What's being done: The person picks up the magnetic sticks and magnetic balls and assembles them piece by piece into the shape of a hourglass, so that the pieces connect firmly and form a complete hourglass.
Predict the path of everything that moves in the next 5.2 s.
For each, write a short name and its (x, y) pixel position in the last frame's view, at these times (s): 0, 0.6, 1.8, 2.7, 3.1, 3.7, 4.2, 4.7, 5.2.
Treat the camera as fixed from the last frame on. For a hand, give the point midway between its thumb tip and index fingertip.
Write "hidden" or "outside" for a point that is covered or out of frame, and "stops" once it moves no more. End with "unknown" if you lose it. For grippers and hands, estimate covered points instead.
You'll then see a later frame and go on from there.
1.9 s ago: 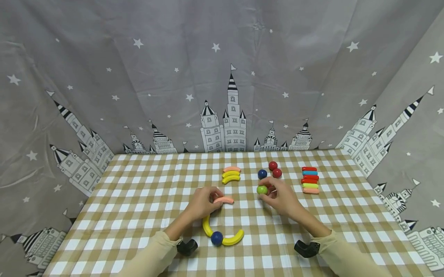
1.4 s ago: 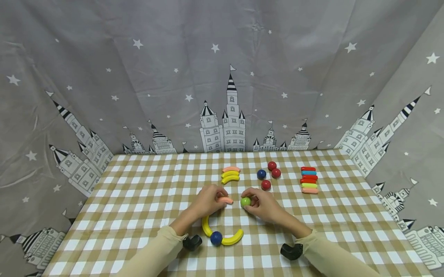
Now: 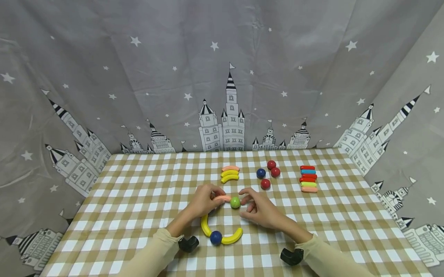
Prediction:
green magnetic ball: (235, 202) (235, 202) (234, 202) (234, 202) (234, 201) (233, 199) (231, 198) (227, 198) (225, 200)
ring of curved magnetic sticks and blue balls: (219, 221) (219, 221) (220, 219) (228, 218) (228, 217) (231, 216) (232, 216) (234, 214) (239, 210)
right hand: (231, 203) (229, 229) (230, 224) (233, 204) (233, 207) (233, 204) (231, 206) (237, 214) (243, 199)

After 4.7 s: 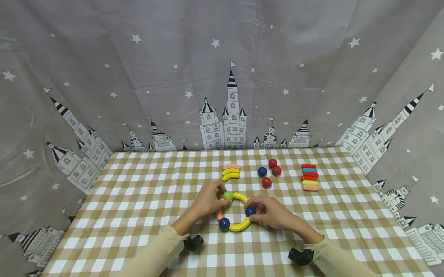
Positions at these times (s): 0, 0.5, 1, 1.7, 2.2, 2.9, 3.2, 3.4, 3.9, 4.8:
short pink magnetic stick: (311, 189) (311, 189) (311, 189) (311, 189) (310, 188) (310, 188) (311, 190) (311, 191) (310, 192) (295, 189)
right hand: (238, 212) (244, 198) (244, 197) (270, 195) (294, 187) (300, 189) (300, 190) (300, 192) (299, 193) (283, 186)

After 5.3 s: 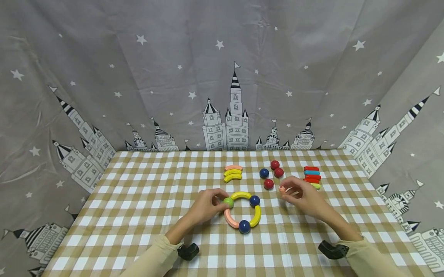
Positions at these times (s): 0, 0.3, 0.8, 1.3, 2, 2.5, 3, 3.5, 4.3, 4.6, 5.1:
short pink magnetic stick: (283, 190) (270, 188) (260, 190) stops
short lime magnetic stick: (314, 185) (314, 185) (314, 185) (314, 185) (314, 185) (314, 185) (314, 185) (311, 186) (309, 188) (309, 190) (303, 192)
right hand: (272, 190) (259, 190) (250, 190) (249, 190) (250, 188) (268, 185) (296, 182) (303, 184) (298, 187) (297, 190) (292, 191)

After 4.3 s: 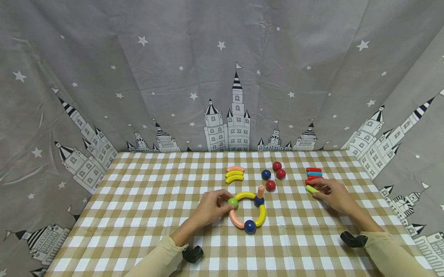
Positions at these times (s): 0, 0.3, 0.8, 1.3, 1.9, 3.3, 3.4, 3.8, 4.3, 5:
short pink magnetic stick: (261, 192) (261, 192) (261, 191) (262, 188) (260, 186) (261, 186) (261, 186) (261, 186) (260, 186) (254, 186)
short lime magnetic stick: (312, 190) (311, 192) (306, 194) (290, 195) (266, 204) (255, 212) stops
right hand: (301, 189) (300, 192) (294, 192) (280, 195) (257, 202) (245, 211) (245, 211) (244, 212) (245, 215) (247, 217)

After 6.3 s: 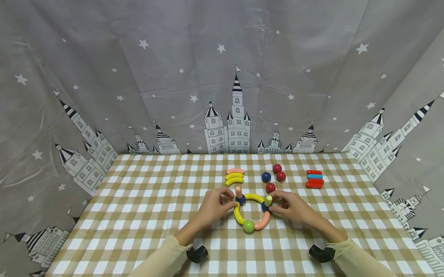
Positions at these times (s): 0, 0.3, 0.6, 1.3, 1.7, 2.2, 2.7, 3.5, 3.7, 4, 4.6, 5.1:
short red magnetic stick: (314, 185) (314, 185) (314, 185) (314, 185) (314, 185) (314, 185) (313, 186) (313, 191) (313, 191) (312, 192) (298, 197) (282, 204)
right hand: (259, 205) (259, 204) (259, 203) (259, 201) (267, 196) (295, 188) (301, 186) (299, 191) (298, 191) (298, 193) (285, 196) (271, 203)

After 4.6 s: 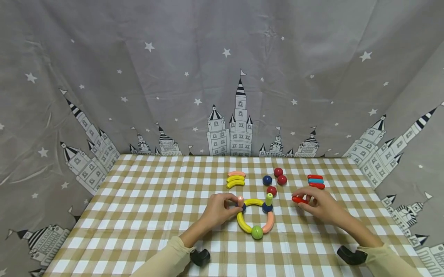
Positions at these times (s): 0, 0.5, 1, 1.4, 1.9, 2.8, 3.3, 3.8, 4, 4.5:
short red magnetic stick: (300, 200) (284, 207) (267, 217) (260, 221) (258, 225) stops
right hand: (287, 200) (272, 206) (258, 216) (250, 220) (249, 223) (267, 200) (275, 184) (274, 180) stops

